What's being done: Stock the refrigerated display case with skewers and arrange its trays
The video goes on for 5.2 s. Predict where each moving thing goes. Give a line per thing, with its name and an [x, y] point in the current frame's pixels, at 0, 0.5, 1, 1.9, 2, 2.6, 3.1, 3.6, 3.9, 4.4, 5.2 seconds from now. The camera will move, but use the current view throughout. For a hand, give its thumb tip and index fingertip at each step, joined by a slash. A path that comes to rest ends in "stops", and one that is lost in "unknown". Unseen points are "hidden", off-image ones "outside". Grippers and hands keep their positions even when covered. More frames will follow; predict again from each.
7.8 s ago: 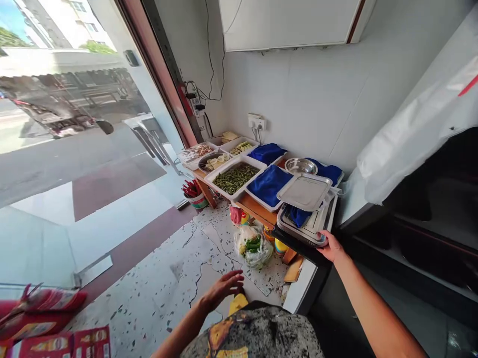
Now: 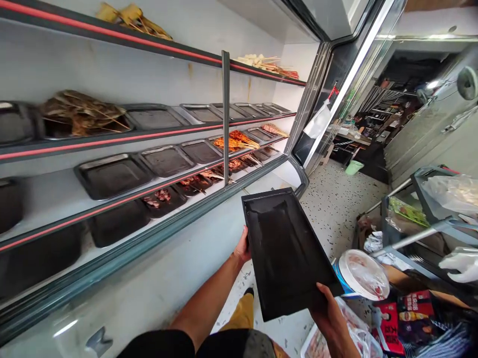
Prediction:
black rectangular tray: [285, 253] [309, 200] [311, 191] [283, 186] [281, 186] [274, 191] [286, 180] [284, 183] stops
left hand: [248, 228]/[264, 231] [281, 195]/[294, 196] [292, 192]/[298, 191] [270, 188]/[274, 187] [268, 189]/[269, 189] [266, 196]/[263, 199] [275, 197]/[269, 198] [284, 197]/[278, 196] [279, 196]/[274, 193] [276, 199]/[270, 196] [285, 198]/[280, 195]
right hand: [314, 282]/[313, 280] [340, 211]/[333, 215] [323, 188]/[327, 193] [285, 180]/[287, 181] [282, 181]/[285, 182] [279, 187]/[281, 188] [290, 177]/[293, 177] [290, 178]/[290, 178] [290, 179]/[289, 177] [277, 192]/[277, 193] [275, 194]/[276, 194]

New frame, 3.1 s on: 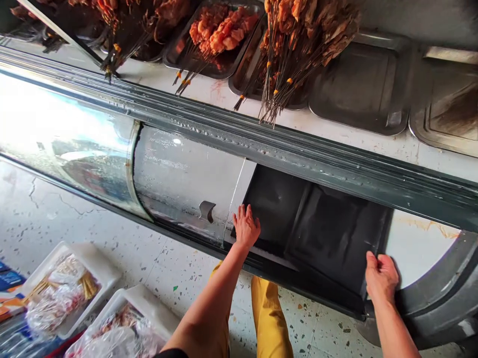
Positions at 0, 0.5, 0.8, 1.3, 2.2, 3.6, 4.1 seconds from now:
black rectangular tray: [340, 237] [335, 233] [330, 231] [319, 224] stops
black rectangular tray: [270, 211] [269, 208] [267, 206] [258, 200] [258, 204] hidden [198, 180]
left hand: [255, 219]/[249, 205] [267, 244]/[266, 225] [271, 227]/[274, 212] [260, 223]/[262, 206] [251, 248]/[255, 231] [249, 257]/[253, 244] [250, 256]/[254, 241]
right hand: [365, 251]/[370, 262] [366, 250]/[370, 247] [363, 252]/[370, 244] [282, 220]/[286, 221] [271, 217]/[272, 218] unknown

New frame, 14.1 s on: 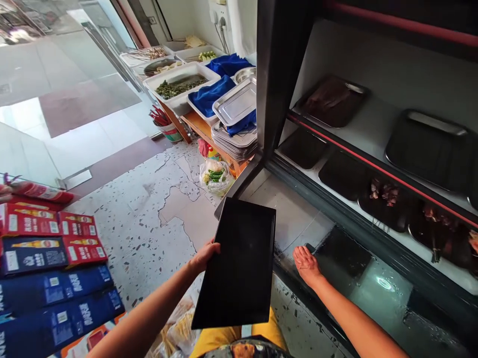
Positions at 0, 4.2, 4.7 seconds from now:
black rectangular tray: [239, 264] [267, 204] [268, 206]
curved sliding glass lid: [362, 293] [342, 267] [342, 267]
left hand: [223, 250]/[224, 244] [273, 219]/[274, 211] [280, 229]/[281, 219]
right hand: [299, 259]/[291, 257] [261, 279]/[256, 273] [260, 284]/[254, 280]

